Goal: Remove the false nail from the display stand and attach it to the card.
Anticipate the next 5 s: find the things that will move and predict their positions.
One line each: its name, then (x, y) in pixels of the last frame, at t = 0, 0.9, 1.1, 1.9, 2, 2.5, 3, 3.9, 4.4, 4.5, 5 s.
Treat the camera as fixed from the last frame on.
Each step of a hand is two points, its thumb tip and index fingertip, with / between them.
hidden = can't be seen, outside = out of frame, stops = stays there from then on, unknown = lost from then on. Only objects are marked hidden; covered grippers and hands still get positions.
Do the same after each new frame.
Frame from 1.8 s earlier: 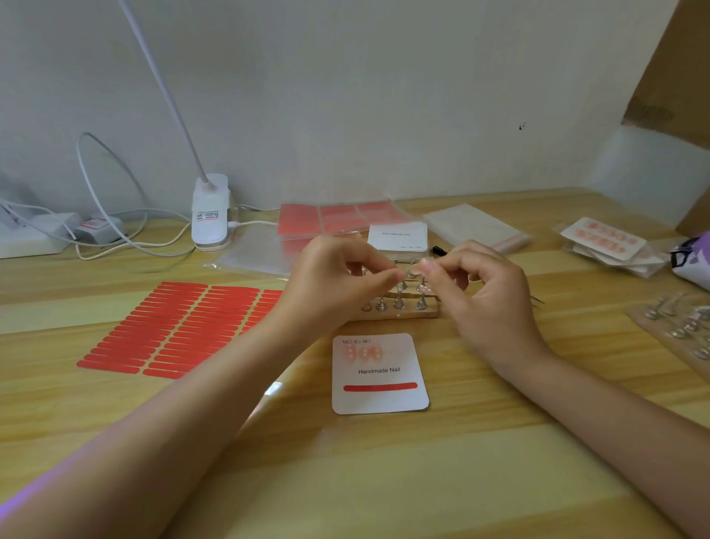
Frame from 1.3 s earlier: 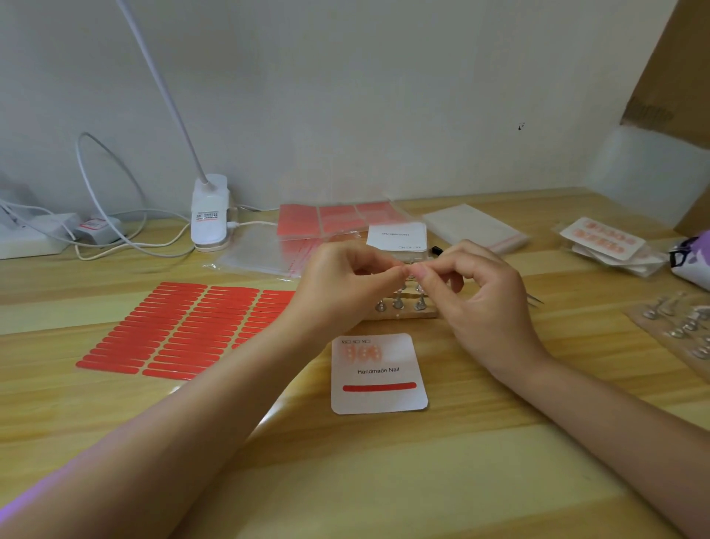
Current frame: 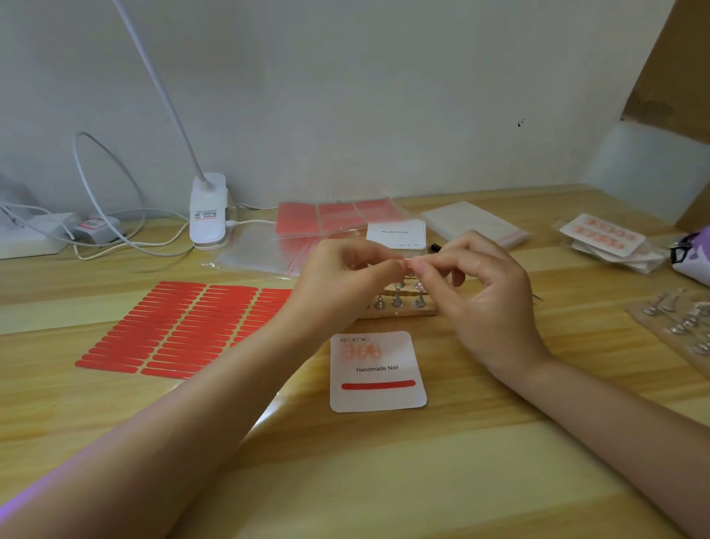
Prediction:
pink false nail: (407, 263) (403, 269) (398, 269) (402, 328) (402, 330) (390, 341) (388, 345) stops
left hand: (408, 256)/(416, 273) (402, 265)/(403, 281) (403, 267)/(405, 284) (369, 348)/(380, 334) (371, 356)/(378, 339) (368, 361)/(378, 347) (367, 361)/(377, 346) (368, 358)/(383, 338) (363, 363)/(391, 349) (362, 361)/(390, 349) (372, 367)/(389, 343)
right hand: (412, 263)/(406, 261) (399, 278)/(404, 257) (401, 284)/(403, 241) (394, 338)/(386, 324) (394, 343)/(384, 326) (384, 351)/(373, 335) (382, 352)/(370, 334) (380, 353)/(370, 342) (383, 352)/(373, 335) (397, 330)/(383, 323) (442, 283)/(428, 270)

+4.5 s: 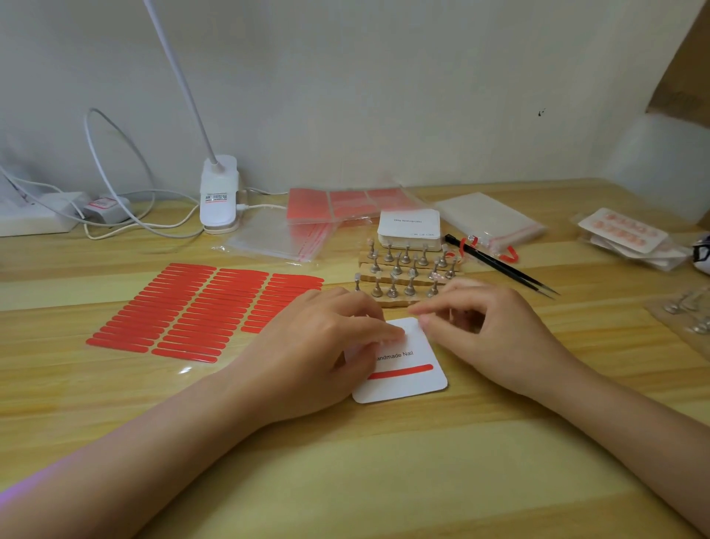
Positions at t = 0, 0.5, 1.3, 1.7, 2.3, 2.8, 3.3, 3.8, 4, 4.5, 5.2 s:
small pink false nail: (436, 276) (436, 276) (439, 277) (444, 279) (439, 276) (439, 278) (438, 275) (439, 269) (445, 267) (450, 275) (466, 264)
left hand: (375, 349)/(403, 338) (386, 355)/(403, 332) (406, 336)/(405, 341) (419, 295)/(423, 280) (436, 284)/(445, 257) (437, 280)/(447, 252) (435, 280)/(442, 258) (439, 283)/(441, 257) (438, 283)/(442, 258) (440, 287)/(441, 264) (441, 286)/(444, 271)
right hand: (411, 319)/(398, 311) (459, 272)/(446, 259) (442, 283)/(431, 266) (439, 281)/(432, 275) (439, 286)/(439, 283) (437, 287)/(432, 274) (433, 280)/(428, 271) (437, 270)/(430, 270) (439, 263)/(433, 274) (439, 273)/(438, 295) (463, 256)/(457, 270)

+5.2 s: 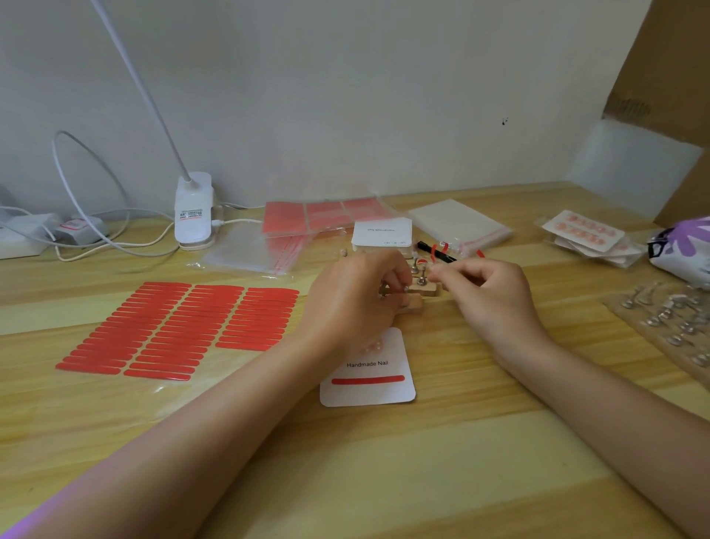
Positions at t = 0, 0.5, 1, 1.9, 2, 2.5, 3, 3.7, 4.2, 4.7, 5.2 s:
small pink false nail: (432, 270) (422, 261) (420, 260) (411, 267) (406, 268) (402, 282) (390, 290) (396, 313) (387, 336) (387, 343) (388, 344)
left hand: (411, 292)/(412, 278) (421, 277)/(413, 269) (421, 255)/(429, 265) (411, 271)/(430, 284) (403, 273)/(423, 279) (402, 295)/(408, 297) (391, 289)/(401, 298) (372, 338)/(379, 330) (376, 358)/(385, 336) (379, 360)/(386, 339) (374, 354)/(377, 313)
right hand: (430, 263)/(424, 276) (423, 254)/(420, 259) (422, 266)/(412, 251) (420, 267)/(418, 274) (417, 272)/(410, 274) (412, 277)/(407, 279) (397, 292)/(396, 292) (394, 315)/(393, 319) (387, 343)/(383, 338) (384, 350)/(382, 348) (393, 351)/(400, 362)

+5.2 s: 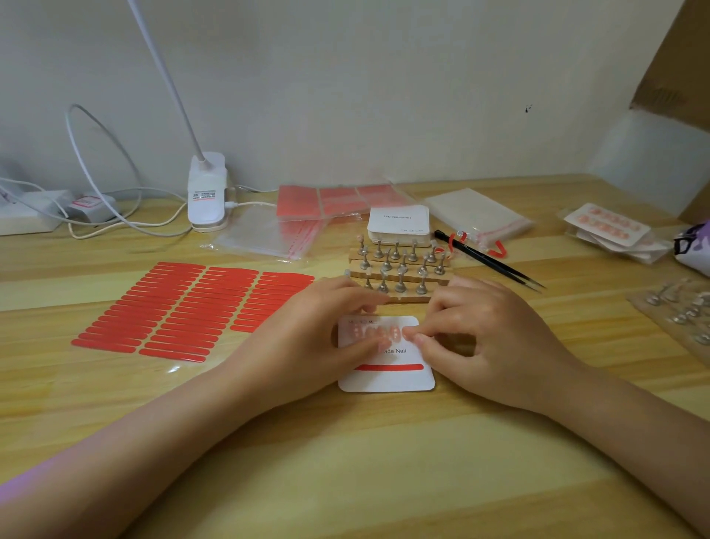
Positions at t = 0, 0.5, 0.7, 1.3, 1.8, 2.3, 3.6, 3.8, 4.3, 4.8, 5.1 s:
white Handmade Nail card: (385, 352) (385, 353) (387, 329) (391, 316) (392, 328) (393, 329) (390, 330) (389, 329) (387, 327) (392, 330) (389, 323)
pink false nail: (396, 332) (400, 332) (400, 309) (407, 296) hidden hidden hidden hidden (404, 308) (403, 303) (403, 299)
small pink false nail: (407, 332) (413, 332) (414, 308) (422, 296) hidden hidden hidden hidden hidden hidden (416, 298)
left hand: (395, 341)/(396, 300) (387, 347)/(400, 290) (392, 327)/(396, 262) (377, 295)/(398, 293) (386, 303)/(403, 315) (386, 304)/(405, 314) (393, 310)/(401, 312) (391, 306)/(402, 309) (391, 304)/(404, 309) (395, 304)/(409, 308) (388, 290)/(404, 310)
right hand: (412, 339)/(419, 351) (419, 304)/(413, 305) (407, 308)/(402, 322) (398, 307)/(398, 262) (392, 310)/(387, 287) (397, 304)/(388, 290) (387, 314)/(380, 296) (385, 315)/(375, 293) (399, 295)/(395, 297) (397, 302)/(393, 309) (415, 278)/(397, 304)

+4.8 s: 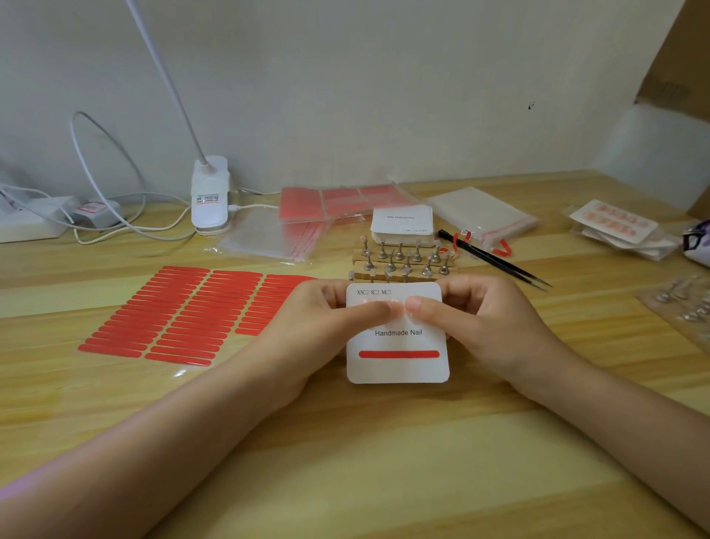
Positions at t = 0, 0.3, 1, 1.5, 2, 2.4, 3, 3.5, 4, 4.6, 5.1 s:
white Handmade Nail card: (397, 332) (394, 325) (390, 320) (402, 325) (405, 328) (409, 331) (406, 331) (403, 331) (398, 330) (394, 329) (392, 320)
left hand: (400, 306)/(414, 309) (392, 292)/(409, 312) (359, 312)/(378, 332) (378, 326)/(414, 317) (382, 327)/(413, 320) (384, 328)/(416, 325) (384, 327)/(416, 319) (378, 325)/(414, 318) (388, 309)/(408, 321) (395, 301)/(411, 315) (387, 296)/(403, 304)
right hand: (402, 304)/(398, 311) (420, 279)/(402, 305) (411, 304)/(401, 285) (393, 306)/(390, 286) (396, 298)/(392, 296) (401, 285)/(399, 292) (394, 303)/(390, 300) (392, 301)/(389, 301) (429, 282)/(385, 271) (403, 294)/(414, 309) (410, 288)/(417, 322)

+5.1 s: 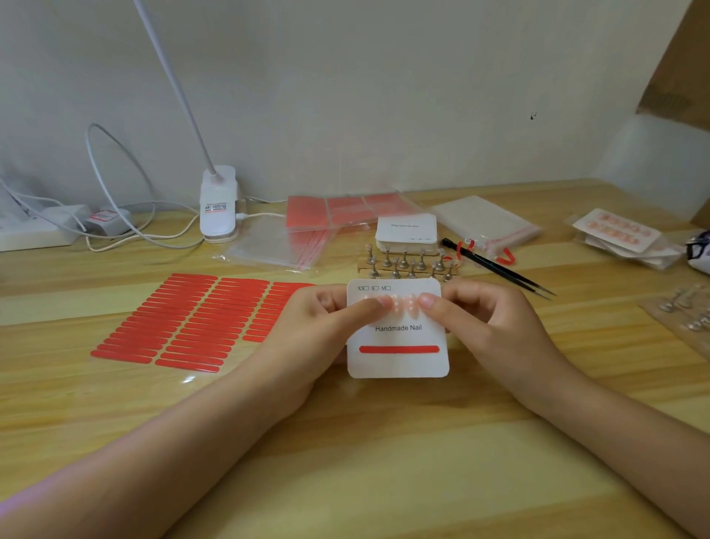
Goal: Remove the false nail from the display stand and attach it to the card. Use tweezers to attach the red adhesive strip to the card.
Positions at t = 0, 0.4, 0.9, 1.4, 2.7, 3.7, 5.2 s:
white Handmade Nail card: (397, 328) (392, 333) (400, 335) (404, 333) (422, 353) (420, 352) (409, 345)
pink false nail: (414, 307) (415, 308) (417, 309) (419, 311) (424, 333) (422, 330) (408, 329)
small pink false nail: hidden hidden hidden hidden (436, 329) (434, 327) (418, 327)
black tweezers: (497, 268) (497, 268) (497, 268) (497, 268) (497, 267) (517, 242) (494, 349)
left hand: (392, 305)/(408, 312) (407, 308)/(414, 314) (404, 305)/(419, 328) (392, 301)/(409, 323) (382, 375)/(398, 372) (369, 391)/(396, 377) (365, 371)/(387, 348)
right hand: (414, 297)/(422, 331) (402, 296)/(398, 316) (416, 309)/(395, 309) (424, 302)/(407, 318) (488, 279)/(506, 279) (518, 252)/(514, 257) (397, 339)/(417, 345)

